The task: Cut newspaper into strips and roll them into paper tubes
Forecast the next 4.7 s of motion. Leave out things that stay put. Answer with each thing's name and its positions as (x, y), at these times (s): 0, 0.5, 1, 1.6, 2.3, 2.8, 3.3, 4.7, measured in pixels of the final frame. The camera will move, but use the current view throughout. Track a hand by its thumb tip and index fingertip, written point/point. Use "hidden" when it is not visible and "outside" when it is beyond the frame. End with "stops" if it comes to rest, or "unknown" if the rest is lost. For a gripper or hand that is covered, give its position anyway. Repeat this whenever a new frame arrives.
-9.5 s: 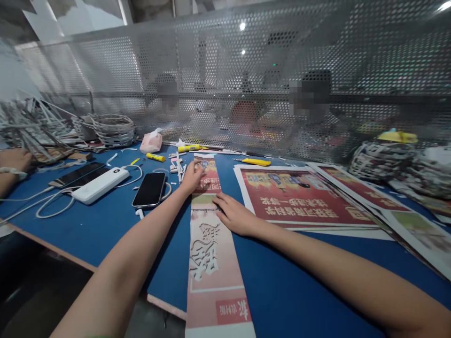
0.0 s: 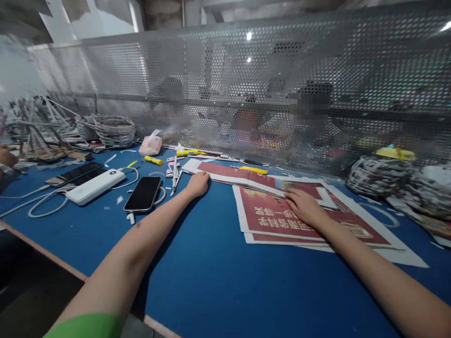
red newspaper strip with small photo: hidden hidden (243, 181) (224, 185) (211, 200) (213, 200) (213, 201) (228, 215)
pile of red newspaper sheets: (314, 216) (314, 216) (314, 216) (314, 216) (314, 216) (307, 217) (302, 209) (308, 211)
left hand: (211, 184)/(210, 179) (213, 185)/(213, 179) (222, 196)/(234, 198) (226, 229)/(236, 224) (211, 282)/(228, 264) (212, 255)/(216, 254) (221, 264)/(231, 251) (260, 323)/(272, 296)
right hand: (287, 199)/(282, 195) (289, 199)/(287, 198) (272, 208)/(269, 208) (261, 230)/(242, 221) (247, 262)/(236, 239) (286, 247)/(265, 231) (286, 230)/(272, 223) (284, 296)/(275, 297)

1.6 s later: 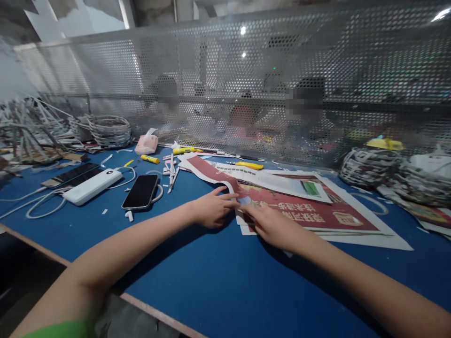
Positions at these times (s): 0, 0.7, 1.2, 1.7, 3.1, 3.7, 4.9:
red newspaper strip with small photo: (220, 180) (208, 195) (210, 195) (209, 196) (224, 208) (228, 206) (231, 206)
pile of red newspaper sheets: (310, 208) (310, 208) (300, 207) (296, 200) stops
left hand: (223, 222)/(233, 217) (209, 272)/(226, 255) (210, 248)/(213, 246) (219, 255)/(228, 243) (255, 307)/(267, 282) (253, 311)/(268, 285) (253, 312)/(272, 292)
right hand: (256, 222)/(239, 214) (243, 253)/(233, 231) (281, 237)/(261, 223) (281, 221)/(268, 215) (278, 282)/(270, 283) (288, 324)/(279, 323) (288, 325)/(269, 307)

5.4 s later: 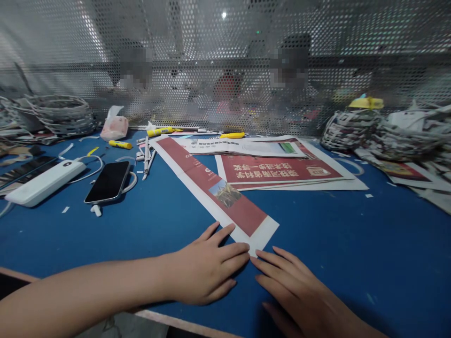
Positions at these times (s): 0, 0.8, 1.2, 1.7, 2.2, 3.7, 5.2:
right hand: (273, 296)/(257, 281) (269, 295)/(251, 273) (269, 296)/(250, 271) (258, 299)/(248, 265) (233, 323)/(245, 273) (224, 330)/(245, 277) (224, 312)/(241, 265)

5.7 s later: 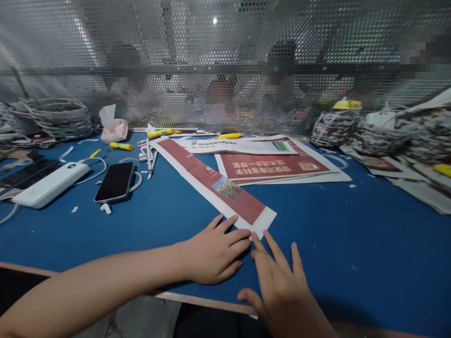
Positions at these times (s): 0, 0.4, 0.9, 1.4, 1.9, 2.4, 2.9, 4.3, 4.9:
left hand: (242, 265)/(254, 244) (242, 265)/(254, 242) (242, 264)/(253, 243) (242, 265)/(252, 244) (242, 265)/(252, 243) (241, 264)/(253, 241) (241, 264)/(253, 242) (241, 265)/(247, 234) (243, 267)/(247, 228)
right hand: (234, 289)/(246, 252) (233, 281)/(247, 244) (241, 293)/(250, 251) (238, 296)/(249, 255) (236, 297)/(245, 255) (227, 284)/(245, 247) (233, 289)/(246, 252) (234, 263)/(245, 232) (233, 253)/(246, 226)

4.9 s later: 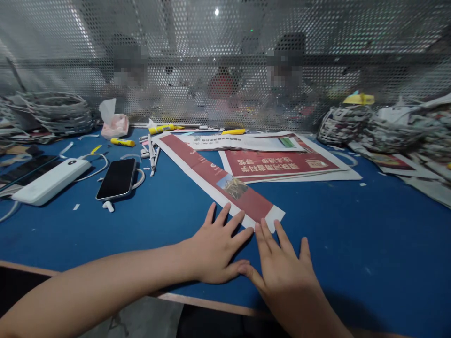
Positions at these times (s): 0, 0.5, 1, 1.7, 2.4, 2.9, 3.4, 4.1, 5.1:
left hand: (253, 269)/(255, 228) (253, 268)/(256, 229) (254, 267)/(256, 229) (252, 264)/(253, 228) (252, 264)/(247, 220) (250, 264)/(243, 216) unknown
right hand: (241, 254)/(253, 226) (241, 257)/(257, 228) (236, 264)/(252, 231) (240, 267)/(250, 229) (243, 259)/(249, 228) (241, 266)/(249, 227) (241, 265)/(248, 222) (243, 264)/(243, 218) (233, 249)/(241, 209)

